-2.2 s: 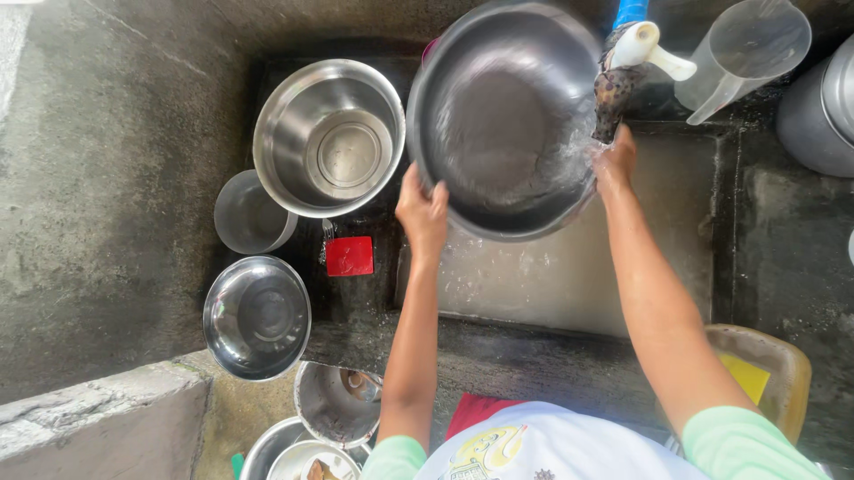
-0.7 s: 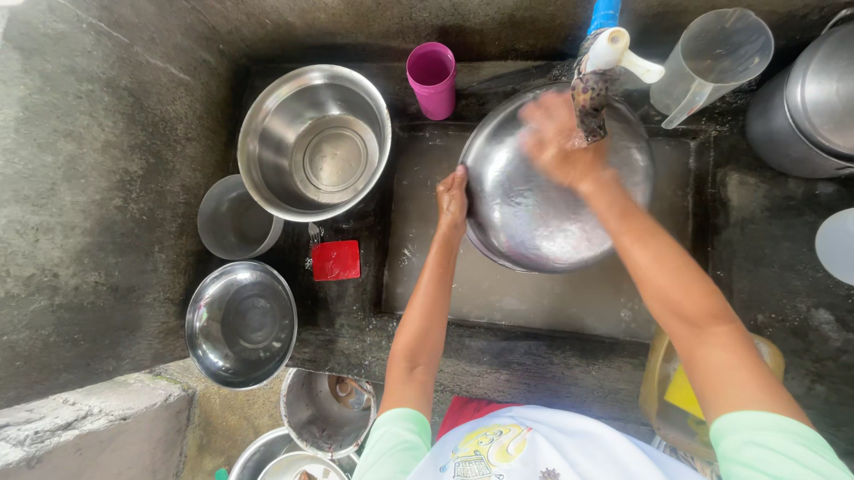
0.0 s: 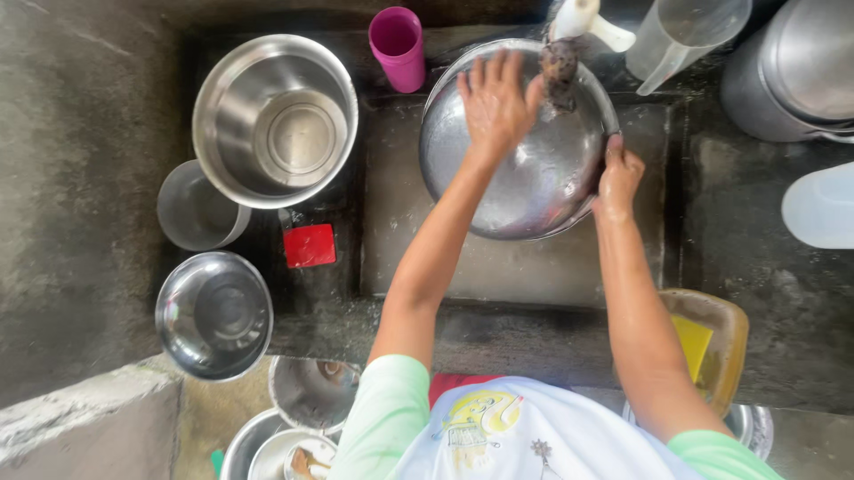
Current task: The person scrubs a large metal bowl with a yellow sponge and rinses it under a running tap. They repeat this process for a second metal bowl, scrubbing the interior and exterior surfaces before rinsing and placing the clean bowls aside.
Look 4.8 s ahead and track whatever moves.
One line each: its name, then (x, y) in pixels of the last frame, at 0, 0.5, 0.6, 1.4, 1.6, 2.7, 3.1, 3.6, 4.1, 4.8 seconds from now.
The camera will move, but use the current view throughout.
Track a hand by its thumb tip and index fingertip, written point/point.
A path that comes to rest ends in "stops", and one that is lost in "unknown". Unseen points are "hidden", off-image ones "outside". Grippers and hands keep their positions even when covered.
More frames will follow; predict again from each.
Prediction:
wide shallow steel bowl: (520, 141) (528, 158) (547, 153) (529, 148) (524, 155) (497, 135) (458, 200) (622, 236) (486, 124) (509, 192)
left hand: (566, 110)/(544, 79) (539, 111)/(511, 76) (469, 105)/(455, 91) (427, 172)/(445, 174) (424, 168)/(444, 174) (381, 142)/(392, 137) (338, 217)/(325, 192) (492, 213)/(494, 187) (419, 133)/(403, 86) (444, 262)/(434, 244)
right hand: (609, 148)/(592, 160) (633, 176)/(614, 180) (651, 184)/(629, 175) (498, 115)/(503, 95) (462, 108)/(476, 96) (606, 138)/(589, 132) (535, 118)/(520, 122) (759, 186)/(749, 138) (563, 117)/(583, 104) unknown

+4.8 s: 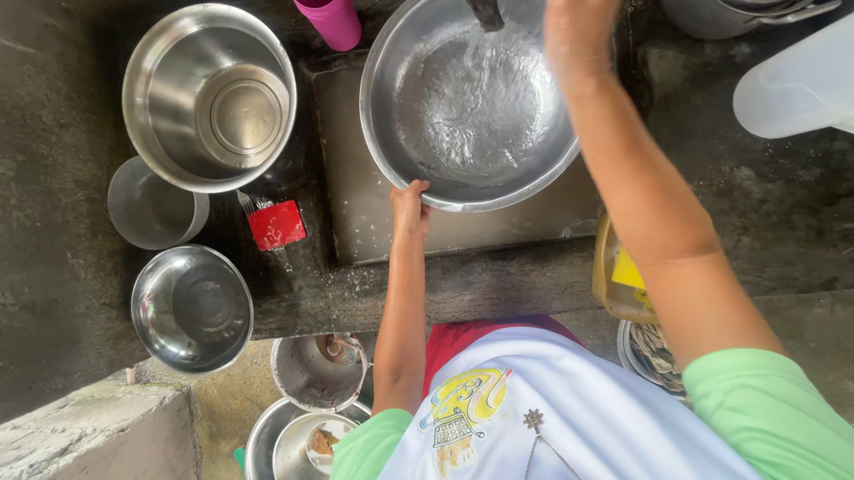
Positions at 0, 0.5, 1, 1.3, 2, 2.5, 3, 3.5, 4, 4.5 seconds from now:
wide shallow steel bowl: (474, 96) (482, 159) (416, 203) (448, 201) (829, 334) outside outside hidden hidden hidden
deep steel bowl with ringed base: (209, 99) (209, 99) (209, 99) (209, 99) (209, 99) (209, 99) (209, 99) (209, 99) (214, 111) (219, 124)
left hand: (425, 182)/(413, 169) (419, 231)/(405, 209) (383, 239)/(402, 228) (445, 245)/(465, 238) (672, 326)/(681, 317) (833, 399)/(832, 358) (837, 398)/(842, 366) outside (468, 232)/(458, 207) (234, 185)/(234, 183)

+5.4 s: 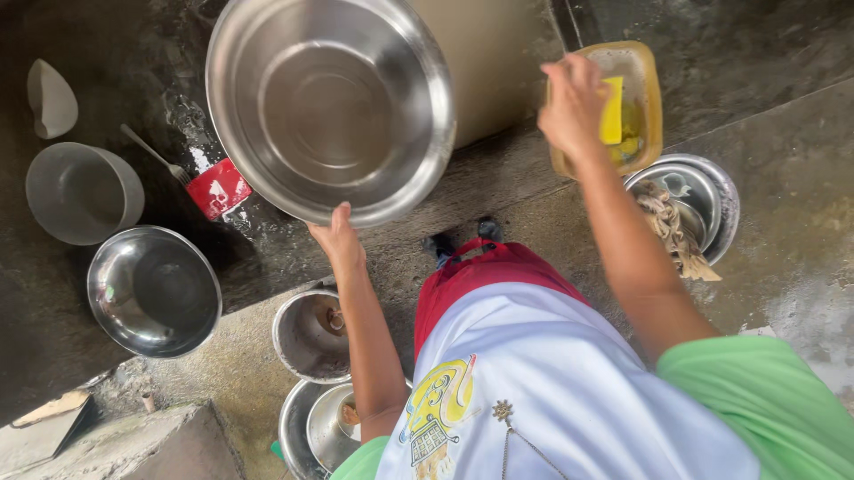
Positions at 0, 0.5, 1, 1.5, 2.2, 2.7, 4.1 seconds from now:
deep steel bowl with ringed base: (331, 104) (418, 168) (426, 182) (428, 188) (429, 196) (429, 192) (428, 214)
yellow sponge with green scouring side: (610, 111) (587, 104) (601, 78) (428, 201) (387, 204) (423, 226) (331, 189)
left hand: (345, 202)/(314, 190) (386, 246)/(377, 239) (388, 254)/(379, 241) (362, 232)/(343, 210) (371, 237)/(358, 214) (367, 238)/(348, 213) (374, 244)/(367, 224)
right hand: (551, 108)/(545, 67) (573, 118)/(576, 63) (615, 58)/(608, 44) (414, 195)/(406, 189) (428, 207)/(423, 208) (428, 215)/(417, 214) (353, 188)/(336, 176)

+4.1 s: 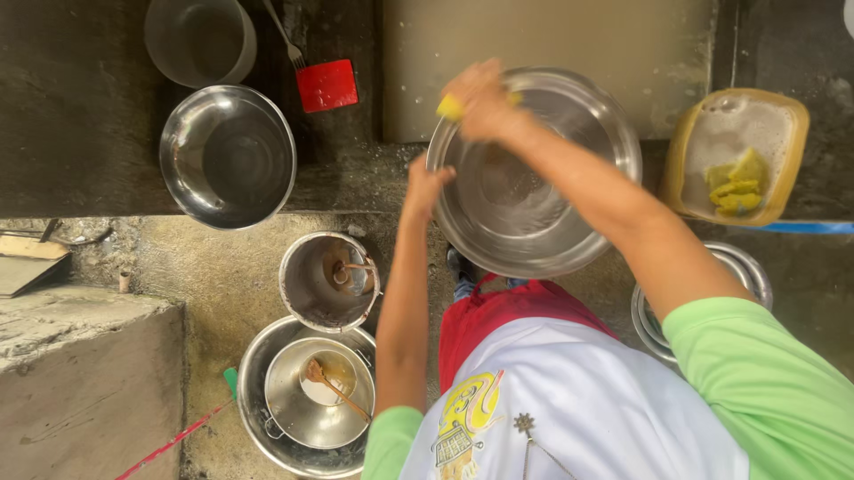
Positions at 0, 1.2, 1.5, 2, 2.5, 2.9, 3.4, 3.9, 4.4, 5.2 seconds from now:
deep steel bowl with ringed base: (534, 173) (544, 157) (543, 164) (540, 155) (542, 152) (539, 146) (532, 137) (568, 138) (598, 123) (600, 127)
yellow sponge with green scouring side: (467, 104) (517, 72) (500, 85) (600, 98) (522, 228) (470, 104) (460, 181) (554, 118) (572, 184) (671, 32)
left hand: (456, 183)/(456, 163) (451, 178)/(448, 156) (458, 184)/(451, 167) (457, 182)/(449, 162) (453, 183)/(444, 152) (453, 189)/(447, 159) (449, 185)/(442, 156) (479, 162)/(480, 116) (510, 147)/(535, 95) (591, 47)/(563, 62)
right hand: (466, 122)/(456, 103) (473, 98)/(468, 75) (464, 110)/(464, 92) (608, 96)/(632, 55) (525, 241)/(507, 226) (471, 125)/(474, 99) (464, 174)/(459, 155) (523, 100)/(527, 93) (534, 157)/(541, 143) (645, 69)/(658, 32)

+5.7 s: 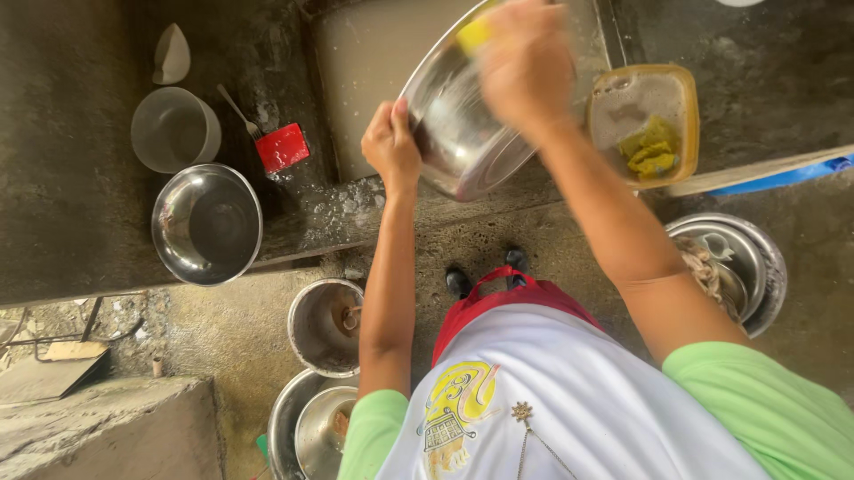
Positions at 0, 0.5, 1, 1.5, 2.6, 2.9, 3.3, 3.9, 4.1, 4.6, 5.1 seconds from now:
deep steel bowl with ringed base: (478, 107) (485, 102) (459, 131) (483, 98) (474, 97) (478, 94) (468, 101) (470, 122) (454, 114) (462, 110) (450, 130)
yellow sponge with green scouring side: (480, 33) (416, 94) (489, 127) (444, 141) (543, 34) (438, 124) (397, 115) (429, 129) (485, 50) (425, 109) (448, 138)
left hand: (396, 95)/(407, 123) (387, 123)/(401, 147) (381, 129)/(381, 147) (386, 126)/(401, 146) (371, 133)/(389, 155) (385, 127)/(402, 144) (382, 137)/(394, 151) (378, 141)/(385, 152) (365, 122)/(377, 138) (369, 140)/(383, 163) (371, 145)/(378, 165)
right hand: (491, 45)/(489, 31) (433, 97)/(423, 78) (472, 67)/(467, 62) (431, 87)/(442, 90) outside (423, 126)/(426, 130) (414, 132)/(401, 90) (442, 84)/(429, 70) (453, 20)/(438, 6) (425, 73)/(408, 43) (414, 75)/(393, 87)

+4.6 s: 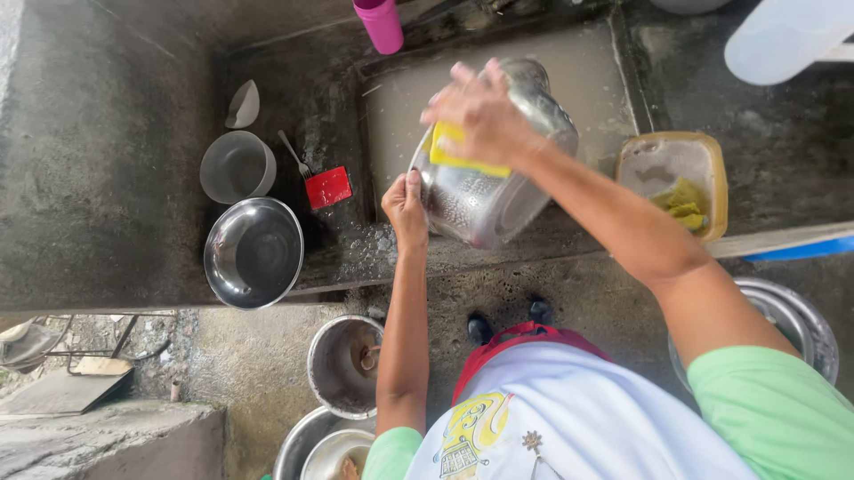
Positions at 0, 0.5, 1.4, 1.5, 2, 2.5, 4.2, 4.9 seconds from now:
deep steel bowl with ringed base: (496, 157) (484, 174) (462, 148) (465, 145) (463, 148) (472, 140) (492, 101) (510, 100)
yellow sponge with green scouring side: (466, 151) (484, 178) (553, 103) (558, 97) (524, 91) (478, 170) (616, 140) (616, 140)
left hand: (411, 176)/(420, 198) (412, 181)/(416, 199) (370, 212)/(387, 204) (374, 205)/(391, 203) (376, 201)/(392, 211) (398, 197)/(415, 194) (428, 138)/(445, 133) (441, 127)/(458, 128)
right hand: (468, 122)/(456, 96) (458, 123)/(439, 132) (533, 74)/(525, 79) (533, 66)/(526, 63) (489, 104)/(499, 89) (469, 142)/(477, 115) outside (464, 27)/(472, 25)

